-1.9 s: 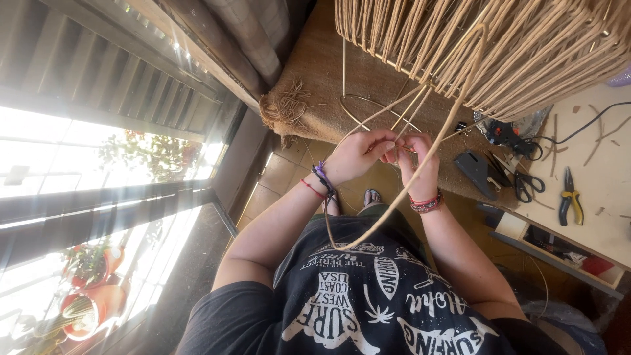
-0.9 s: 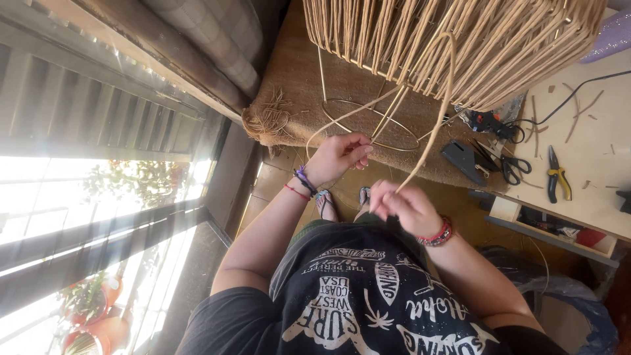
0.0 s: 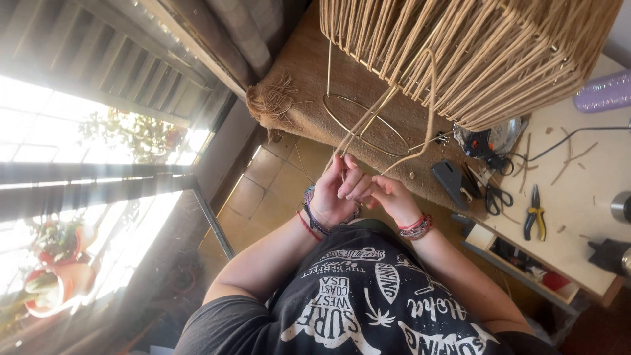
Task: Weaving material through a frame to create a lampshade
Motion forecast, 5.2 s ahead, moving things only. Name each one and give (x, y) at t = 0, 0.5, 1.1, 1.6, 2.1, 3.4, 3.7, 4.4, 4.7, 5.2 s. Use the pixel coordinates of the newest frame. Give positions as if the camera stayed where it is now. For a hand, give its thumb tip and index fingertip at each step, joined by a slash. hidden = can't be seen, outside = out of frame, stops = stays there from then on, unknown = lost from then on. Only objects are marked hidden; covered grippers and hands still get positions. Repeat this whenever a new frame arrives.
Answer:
tan paper cord strand: (394, 166) (382, 166) (408, 171) (368, 142) (387, 190) (422, 206) (426, 212) (385, 219) (417, 235) (422, 227)
left hand: (335, 157)/(354, 166) (365, 189)/(366, 191) (355, 135)/(372, 132) (365, 167)/(365, 157) (358, 156)/(373, 147) (392, 229)/(405, 215) (418, 180)/(433, 164) (388, 222)/(413, 217) (370, 243)/(379, 252) (375, 242)/(384, 244)
right hand: (368, 184)/(365, 184) (396, 163)/(373, 150) (393, 181)/(391, 187) (374, 186)/(395, 165) (379, 190)/(372, 189) (413, 215)/(403, 214) (405, 222)/(394, 223) (401, 245)/(392, 242) (411, 255)/(390, 240) (408, 256)/(393, 242)

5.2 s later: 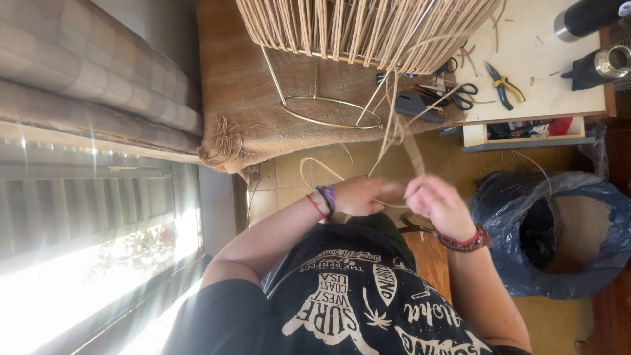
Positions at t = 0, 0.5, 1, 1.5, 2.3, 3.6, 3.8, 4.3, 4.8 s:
tan paper cord strand: (414, 158) (373, 178) (424, 147) (423, 148) (375, 117) (344, 109) (312, 127) (320, 138) (315, 133)
woven wire-frame lampshade: (362, 37) (362, 37) (362, 37) (362, 37) (362, 37) outside outside (332, 9) (329, 10)
left hand: (386, 198)/(396, 195) (383, 167)/(403, 151) (386, 199)/(405, 193) (389, 202)/(411, 193) (402, 152)/(399, 113) (340, 137)/(346, 148) (303, 161)/(310, 172) (288, 173)/(290, 190) (294, 163)/(295, 170)
right hand: (420, 190)/(400, 187) (389, 205)/(382, 208) (403, 196)/(393, 180) (432, 174)/(403, 174) (400, 184)/(396, 158) (371, 9)/outside (328, 35)/outside (303, 32)/outside (296, 23)/outside

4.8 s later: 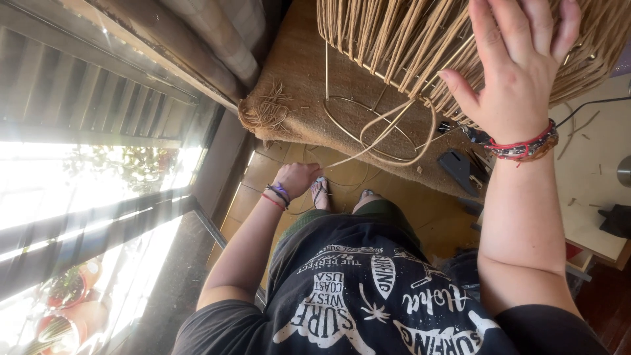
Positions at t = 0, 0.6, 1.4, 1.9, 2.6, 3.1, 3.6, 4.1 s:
tan paper cord strand: (365, 150) (377, 138) (381, 153) (366, 137) (374, 151) (379, 127) (376, 131) (412, 114)
woven wire-frame lampshade: (458, 54) (456, 48) (452, 54) (452, 51) (455, 34) (450, 31) (462, 28) (437, 44)
left hand: (331, 168)/(326, 172) (396, 171)/(386, 158) (384, 159)/(383, 179) (340, 169)/(334, 173) (332, 170)/(327, 180) (365, 144)/(355, 162) (361, 156)/(346, 171) (404, 108)/(397, 112)
right hand: (437, 62)/(472, 0) (428, 52)/outside (428, 48)/outside (423, 48)/outside (415, 49)/outside (416, 50)/outside (418, 47)/outside (426, 128)/(428, 124)

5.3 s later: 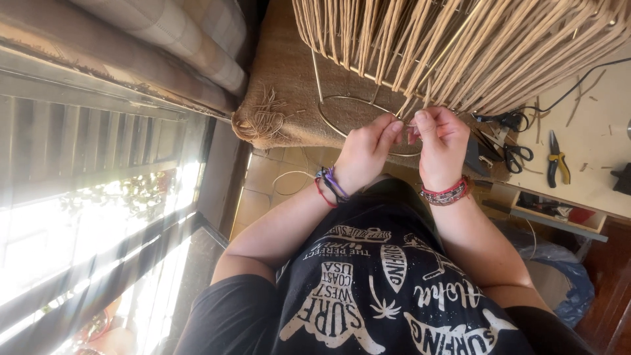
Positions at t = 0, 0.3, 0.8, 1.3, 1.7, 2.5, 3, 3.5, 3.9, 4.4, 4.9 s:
tan paper cord strand: (410, 116) (393, 134) (417, 110) (401, 129) (408, 134) (406, 144) (425, 120) (444, 126) (449, 126) (440, 134) (434, 136)
woven wire-frame lampshade: (449, 54) (449, 54) (449, 54) (449, 54) (449, 54) (449, 54) (449, 54) (481, 68) (495, 69) stops
left hand: (398, 125)/(399, 142) (381, 154)/(378, 163) (402, 134)/(401, 133) (390, 144)/(390, 148) (395, 148)/(396, 158) (410, 170)/(391, 167) (421, 131)/(414, 154) (452, 109)/(438, 116) (446, 116)/(434, 123) (444, 115)/(429, 117) (441, 115)/(424, 119)
right hand: (420, 111)/(415, 120) (421, 109)/(414, 119) (420, 120)/(421, 115) (414, 113)/(414, 114) (423, 114)/(422, 119) (422, 108)/(417, 112) (416, 121)/(398, 132) (450, 125)/(436, 134) (448, 131)/(432, 143) (440, 141)/(431, 145) (433, 147)/(431, 151)

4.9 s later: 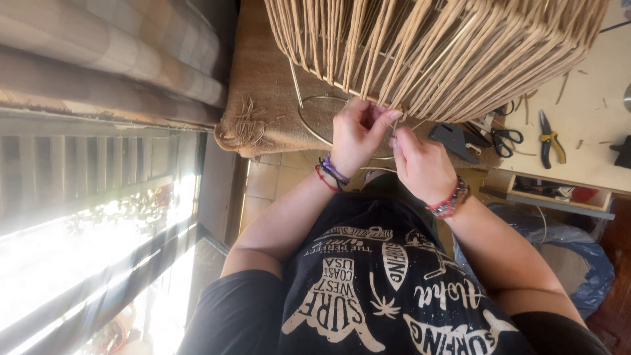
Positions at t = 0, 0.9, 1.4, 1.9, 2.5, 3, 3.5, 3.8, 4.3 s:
tan paper cord strand: (395, 128) (389, 110) (385, 113) (387, 115) (380, 121) (375, 122) (375, 126) (378, 127) (392, 120)
woven wire-frame lampshade: (426, 57) (417, 45) (415, 48) (417, 52) (416, 53) (415, 50) (414, 51) (418, 48) (415, 54)
left hand: (397, 106)/(383, 112) (381, 103)/(366, 113) (383, 106)/(369, 100) (380, 104)/(374, 111) (372, 106)/(368, 113) (372, 100)/(364, 105) (363, 99)/(365, 101) (376, 99)/(373, 102) (378, 100)/(365, 112)
right hand: (396, 139)/(396, 143) (385, 120)/(390, 125) (390, 123)/(383, 112) (395, 117)/(391, 120) (389, 128)/(382, 110) (386, 125)/(376, 105) (385, 126)/(375, 107) (390, 125)/(378, 109) (412, 125)/(399, 114)

